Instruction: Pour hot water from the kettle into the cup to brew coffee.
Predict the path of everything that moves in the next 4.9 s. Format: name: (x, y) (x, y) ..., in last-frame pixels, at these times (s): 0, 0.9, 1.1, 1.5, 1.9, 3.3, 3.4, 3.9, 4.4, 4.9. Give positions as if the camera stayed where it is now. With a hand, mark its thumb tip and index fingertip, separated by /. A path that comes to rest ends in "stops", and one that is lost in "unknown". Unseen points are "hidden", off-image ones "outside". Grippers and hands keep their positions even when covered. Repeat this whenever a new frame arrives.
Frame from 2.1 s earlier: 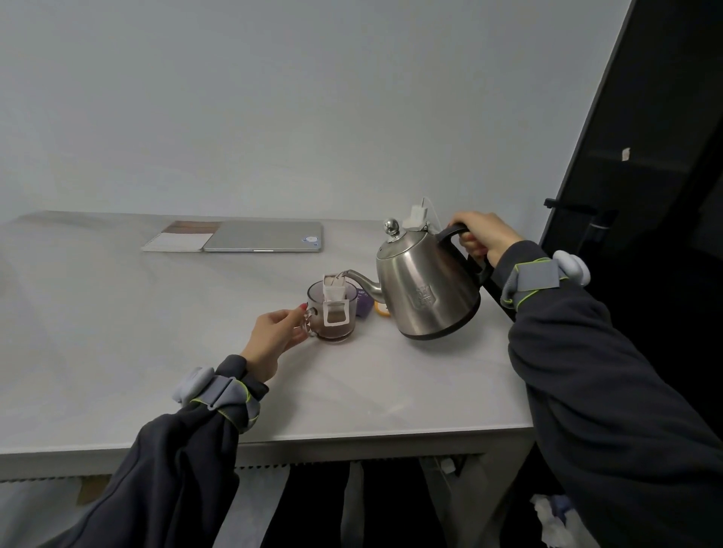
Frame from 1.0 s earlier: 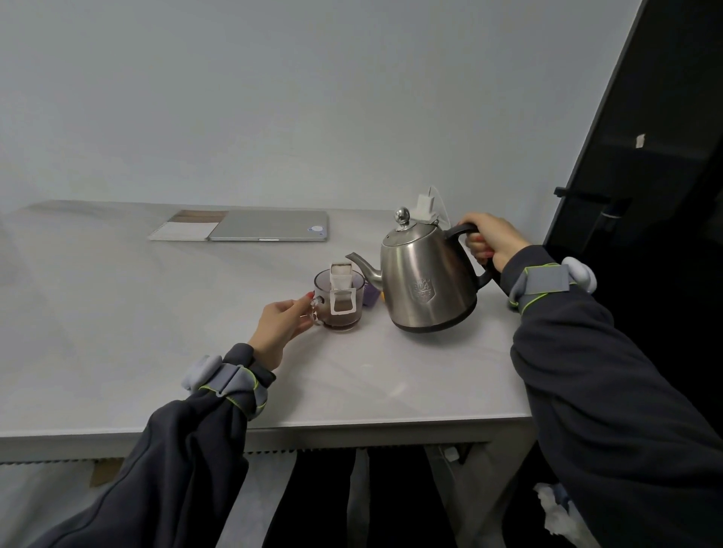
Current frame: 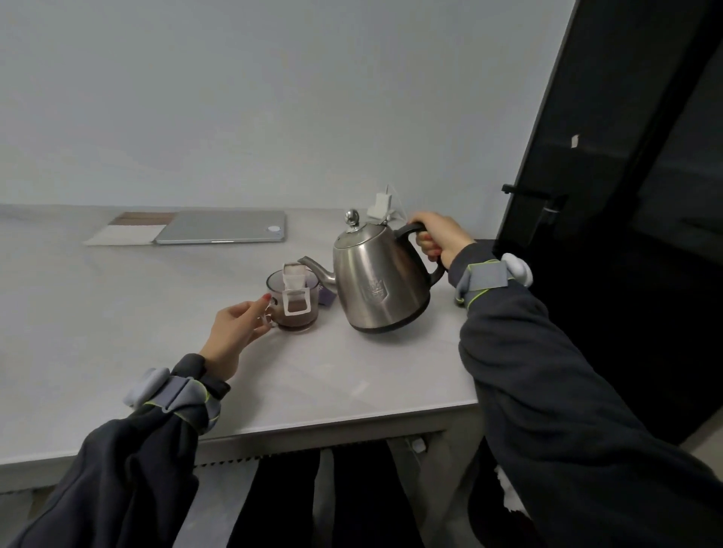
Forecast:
stainless steel kettle: (381, 278) (382, 277) (382, 276) (383, 275) (386, 270) (382, 271) (382, 271) (381, 266) (381, 259) (379, 267)
glass mug: (294, 303) (293, 302) (293, 302) (293, 302) (293, 303) (292, 303) (291, 302) (291, 295) (284, 286) (290, 307)
drip coffee bag: (295, 285) (295, 285) (295, 285) (295, 285) (295, 285) (295, 285) (293, 285) (289, 275) (282, 266) (288, 288)
left hand: (268, 295)/(278, 306) (269, 294)/(280, 307) (270, 294)/(279, 308) (271, 295)/(280, 308) (270, 294)/(280, 307) (270, 294)/(280, 308) (266, 293)/(277, 307) (257, 279)/(271, 290) (250, 267)/(261, 276) (257, 291)/(271, 303)
right hand: (411, 223)/(423, 225) (413, 220)/(421, 224) (411, 218)/(421, 221) (408, 214)/(419, 216) (409, 209)/(418, 209) (412, 215)/(427, 218) (413, 215)/(430, 219) (412, 209)/(427, 214) (416, 202)/(431, 207) (409, 210)/(425, 212)

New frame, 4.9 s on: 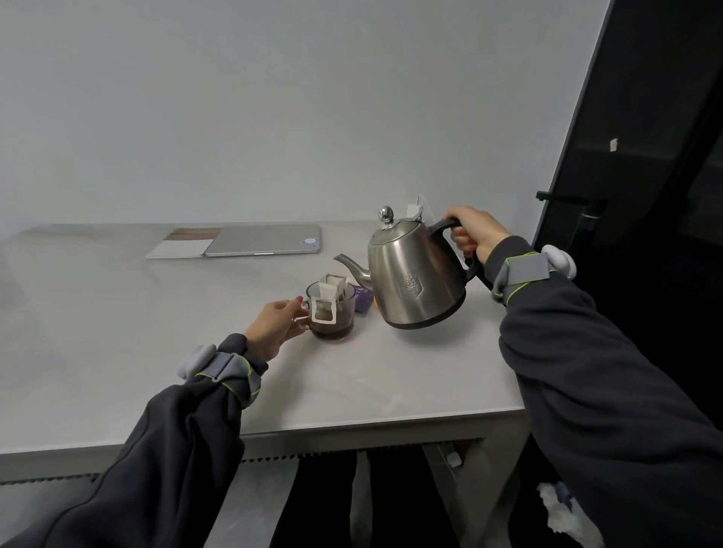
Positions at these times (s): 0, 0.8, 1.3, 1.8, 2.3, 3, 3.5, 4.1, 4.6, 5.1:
left hand: (301, 298)/(313, 309) (303, 300)/(314, 311) (303, 301)/(314, 312) (303, 301)/(314, 312) (302, 302)/(314, 312) (300, 300)/(313, 311) (296, 299)/(311, 311) (306, 298)/(309, 308) (325, 293)/(325, 270) (331, 292)/(335, 281)

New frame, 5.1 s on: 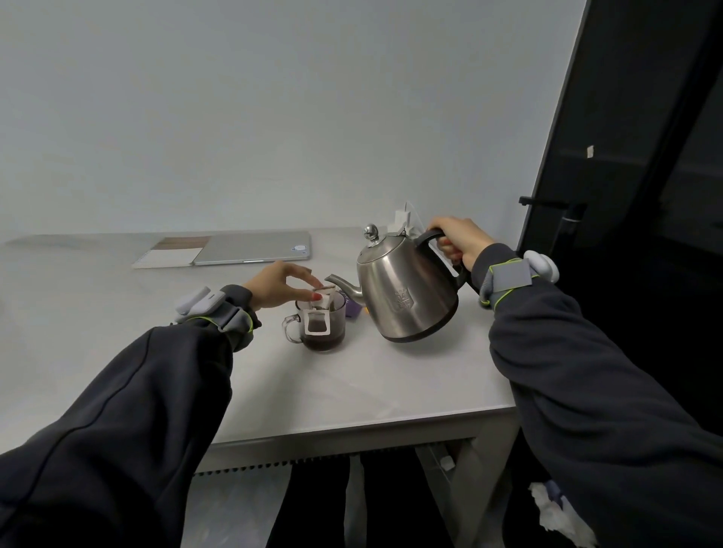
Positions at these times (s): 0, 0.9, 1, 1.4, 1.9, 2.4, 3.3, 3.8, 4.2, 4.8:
left hand: (320, 298)/(324, 287) (320, 289)/(317, 290) (320, 290)/(318, 290) (319, 294)/(320, 286) (308, 305)/(308, 291) (301, 317)/(301, 308) (297, 315)/(307, 332) (291, 304)/(305, 316) (293, 300)/(305, 313) (296, 308)/(309, 320)

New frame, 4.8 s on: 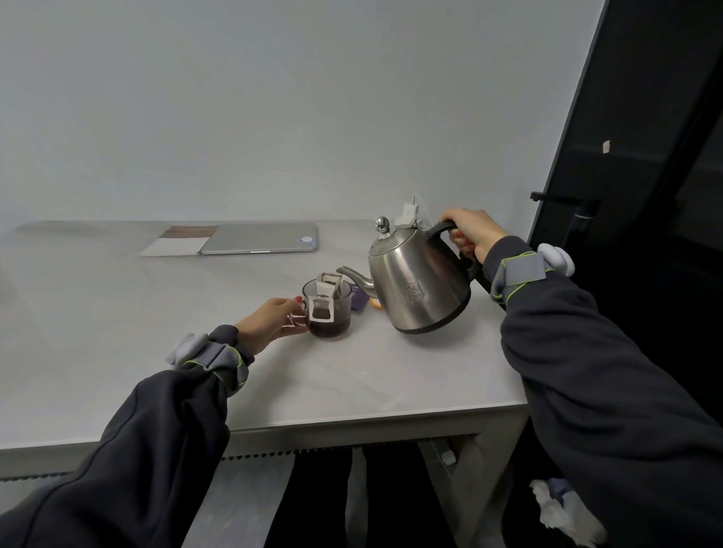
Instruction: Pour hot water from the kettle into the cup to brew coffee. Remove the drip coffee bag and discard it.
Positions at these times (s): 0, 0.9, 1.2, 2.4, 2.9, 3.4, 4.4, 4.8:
stainless steel kettle: (418, 280) (421, 278) (422, 274) (416, 286) (412, 291) (413, 291) (508, 246) (542, 236)
glass mug: (328, 311) (327, 311) (327, 311) (327, 310) (327, 311) (327, 311) (344, 294) (350, 288)
left hand: (303, 299)/(315, 311) (303, 299)/(315, 312) (303, 299)/(315, 312) (301, 298)/(304, 315) (300, 300)/(308, 313) (301, 298)/(304, 315) (414, 219)/(421, 225) (455, 257)/(449, 259)
right hand: (442, 222)/(451, 223) (443, 216)/(455, 216) (444, 213)/(456, 213) (444, 228)/(456, 229) (444, 240)/(459, 246) (452, 248)/(468, 253) (564, 221)/(567, 227) (590, 219)/(589, 226)

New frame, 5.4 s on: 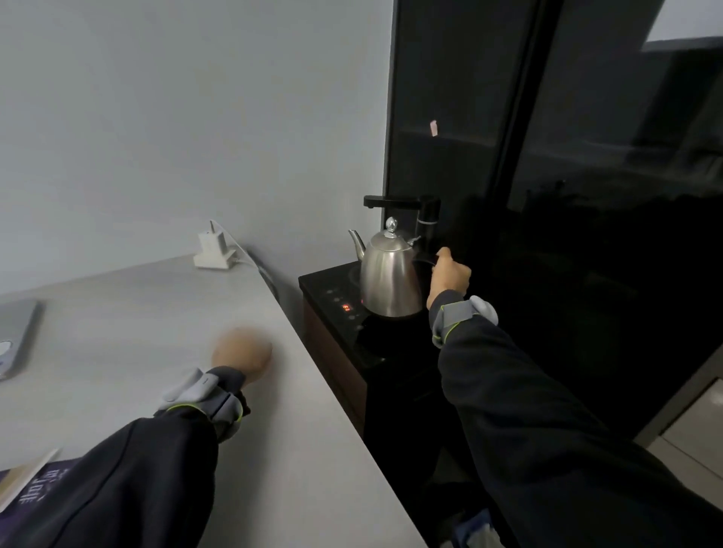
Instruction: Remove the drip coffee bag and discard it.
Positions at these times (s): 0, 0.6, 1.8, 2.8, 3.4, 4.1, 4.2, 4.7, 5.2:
stainless steel kettle: (392, 276) (402, 277) (369, 266) stops
left hand: (265, 341)/(249, 339) (262, 326)/(244, 329) (256, 316)/(246, 332) (246, 411)/(238, 393) outside outside outside outside outside
right hand: (440, 254)/(434, 269) (447, 256)/(443, 271) (410, 247)/(400, 261) (312, 322)/(304, 322) outside outside outside outside outside

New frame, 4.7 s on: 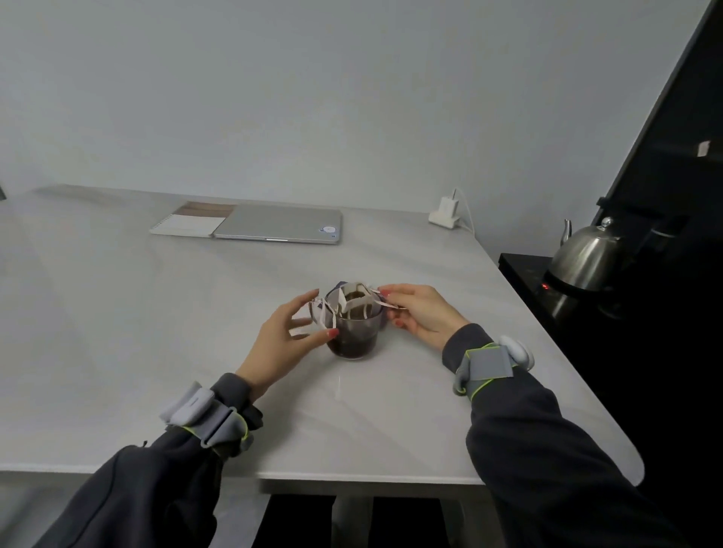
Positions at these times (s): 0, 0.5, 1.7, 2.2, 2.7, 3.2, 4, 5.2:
drip coffee bag: (354, 303) (354, 305) (355, 294) (354, 290) (355, 300) (355, 301) (361, 280) (358, 274)
left hand: (334, 329)/(322, 287) (335, 332)/(318, 320) (314, 294)/(319, 302) (314, 291)/(317, 297) (320, 298)/(320, 306) (320, 295)/(325, 302) (321, 272)/(326, 277) (317, 264)/(321, 271)
right hand: (383, 299)/(374, 292) (390, 295)/(381, 285) (405, 282)/(397, 274) (404, 281)/(396, 273) (400, 285)/(389, 277) (394, 287)/(381, 278) (403, 264)/(392, 255) (404, 263)/(393, 254)

